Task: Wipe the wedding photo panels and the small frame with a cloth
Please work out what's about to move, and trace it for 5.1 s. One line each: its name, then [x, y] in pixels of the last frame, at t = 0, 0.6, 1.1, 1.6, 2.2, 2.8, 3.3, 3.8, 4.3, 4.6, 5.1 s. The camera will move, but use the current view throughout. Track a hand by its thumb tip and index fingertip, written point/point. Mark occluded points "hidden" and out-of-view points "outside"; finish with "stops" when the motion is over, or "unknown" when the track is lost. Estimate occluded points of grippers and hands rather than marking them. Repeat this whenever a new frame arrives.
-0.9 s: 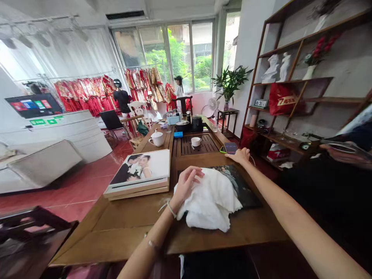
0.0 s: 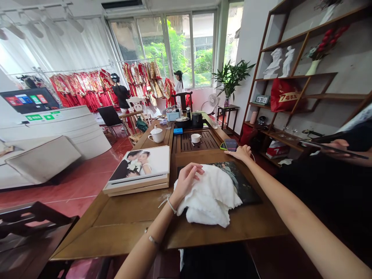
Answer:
white cloth: [209, 195] [209, 196] [231, 169] [217, 178] [222, 189] [222, 189] [205, 172] [226, 175] [215, 192] [231, 176] [241, 190]
left hand: [197, 167]/[203, 169] [193, 167]/[197, 164] [183, 173]/[183, 165] [187, 175]/[189, 168] [188, 175]/[189, 168] [189, 174]/[189, 167] [186, 176]/[189, 169] [185, 174]/[188, 167] [180, 175]/[183, 165] stops
right hand: [223, 151]/[238, 149] [203, 211]/[195, 186] [239, 170]/[234, 156] [210, 178]/[207, 168] [147, 251]/[130, 229] [187, 202]/[183, 178] [199, 175]/[199, 170] [221, 173]/[218, 159] [209, 206]/[204, 191] [223, 174]/[222, 169] [232, 191]/[230, 184]

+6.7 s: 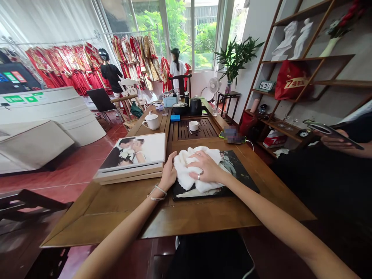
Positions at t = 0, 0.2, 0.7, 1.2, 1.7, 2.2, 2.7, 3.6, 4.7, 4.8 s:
white cloth: [198, 167] [204, 170] [198, 169] [220, 159] [232, 159] [231, 167] [202, 187] [205, 188] [223, 167] [217, 164]
left hand: [178, 163]/[178, 153] [177, 165]/[178, 153] [174, 157]/[176, 152] [179, 165]/[179, 152] [179, 163]/[179, 152] [176, 166]/[177, 157] [167, 157]/[173, 154] [174, 162]/[177, 157] [180, 169]/[184, 161] [181, 170]/[184, 161]
right hand: [191, 175]/[187, 171] [199, 174]/[195, 172] [187, 178]/[180, 172] [211, 160]/[208, 158] [223, 158]/[221, 155] [220, 165]/[218, 163] [200, 200]/[193, 198] [197, 207]/[194, 200] [210, 166]/[209, 163] [205, 162]/[204, 158]

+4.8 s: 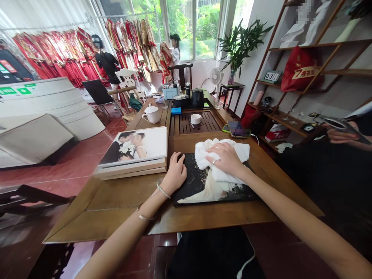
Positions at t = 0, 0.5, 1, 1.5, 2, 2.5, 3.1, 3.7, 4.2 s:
white cloth: [221, 159] [217, 179] [255, 174] [221, 175] [261, 178] [221, 172] [262, 177] [229, 159] [264, 186]
right hand: [208, 157]/[207, 153] [207, 207]/[197, 180] [236, 168]/[237, 162] [206, 182]/[204, 174] [244, 171]/[243, 166] [208, 177]/[206, 171] [244, 170]/[244, 166] [213, 155]/[214, 152] [246, 181]/[244, 176]

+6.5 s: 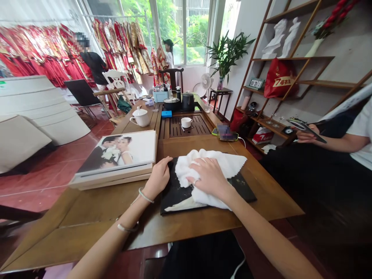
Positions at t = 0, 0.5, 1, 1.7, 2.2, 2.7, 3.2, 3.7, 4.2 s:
white cloth: [209, 174] [188, 182] [189, 164] [231, 182] [207, 175] [228, 184] [210, 161] [209, 177] [215, 184]
left hand: [166, 164]/[174, 159] [166, 161]/[172, 156] [168, 158]/[167, 152] [175, 168]/[176, 161] [175, 170]/[177, 163] [179, 170]/[178, 161] [179, 167]/[178, 158] stops
right hand: [188, 177]/[189, 170] [177, 200]/[173, 190] [176, 174]/[173, 167] [219, 186]/[216, 178] [192, 179]/[186, 168] [215, 185]/[210, 178] [193, 163]/[192, 153] [197, 189]/[191, 167] [215, 182]/[211, 155]

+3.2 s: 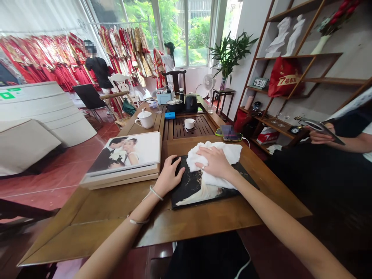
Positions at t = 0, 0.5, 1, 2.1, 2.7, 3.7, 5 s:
white cloth: [214, 162] [213, 178] [219, 185] [226, 191] [230, 175] [236, 169] [241, 186]
right hand: [197, 164]/[196, 153] [202, 189]/[195, 168] [219, 183]/[215, 155] [207, 197]/[200, 177] [208, 164]/[208, 155] [216, 158]/[215, 149] [220, 184]/[214, 171]

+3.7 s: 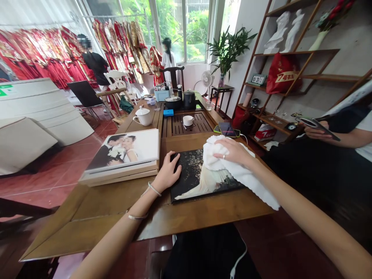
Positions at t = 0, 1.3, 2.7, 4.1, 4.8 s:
white cloth: [234, 164] [239, 181] [233, 172] [221, 197] [210, 179]
right hand: [214, 154]/[213, 145] [219, 179]/[212, 166] [212, 161]/[210, 153] [204, 197]/[198, 183] [189, 176]/[185, 165]

